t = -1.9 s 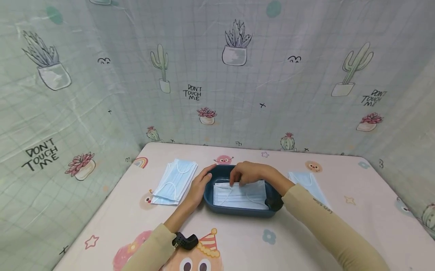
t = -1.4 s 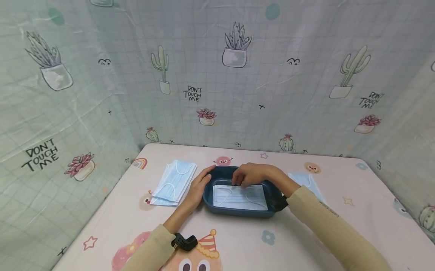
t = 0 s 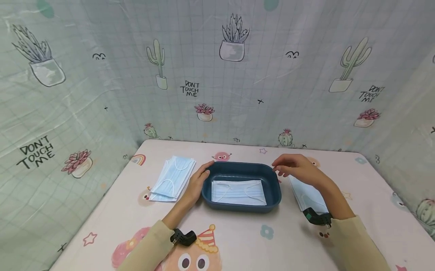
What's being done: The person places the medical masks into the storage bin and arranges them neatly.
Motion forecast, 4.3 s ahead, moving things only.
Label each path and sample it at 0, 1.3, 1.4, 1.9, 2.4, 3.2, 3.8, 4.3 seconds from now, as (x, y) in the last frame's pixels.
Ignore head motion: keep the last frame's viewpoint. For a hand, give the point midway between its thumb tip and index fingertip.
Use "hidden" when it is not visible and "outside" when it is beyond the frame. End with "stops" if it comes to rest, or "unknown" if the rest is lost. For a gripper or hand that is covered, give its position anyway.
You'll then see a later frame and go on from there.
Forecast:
right hand: (274, 167) (287, 170) (287, 170) (282, 179) (278, 178) (282, 179) (307, 177) (311, 180)

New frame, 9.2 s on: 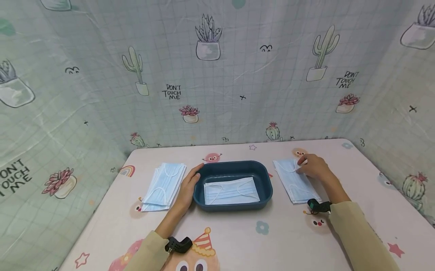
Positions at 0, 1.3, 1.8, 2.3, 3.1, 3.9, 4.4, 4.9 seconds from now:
right hand: (298, 168) (297, 166) (290, 169) (289, 169) (287, 168) stops

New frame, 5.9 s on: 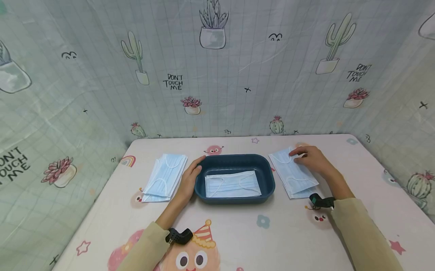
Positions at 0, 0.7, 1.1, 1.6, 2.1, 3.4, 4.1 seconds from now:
light blue medical mask: (294, 170) (293, 160) (291, 159) (290, 163) (286, 164) (289, 175) (286, 172)
right hand: (291, 157) (291, 146) (289, 144) (284, 148) (281, 150) (272, 162) (271, 159)

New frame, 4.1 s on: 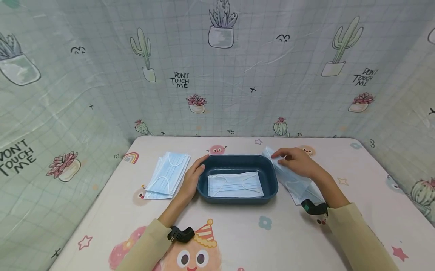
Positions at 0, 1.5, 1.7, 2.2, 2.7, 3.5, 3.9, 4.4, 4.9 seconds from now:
light blue medical mask: (290, 173) (290, 173) (289, 171) (291, 164) (282, 157) (248, 164) (240, 174) (239, 180) (237, 185)
right hand: (275, 160) (276, 158) (278, 156) (283, 150) (275, 142) (243, 152) (235, 162) (232, 170) (230, 177)

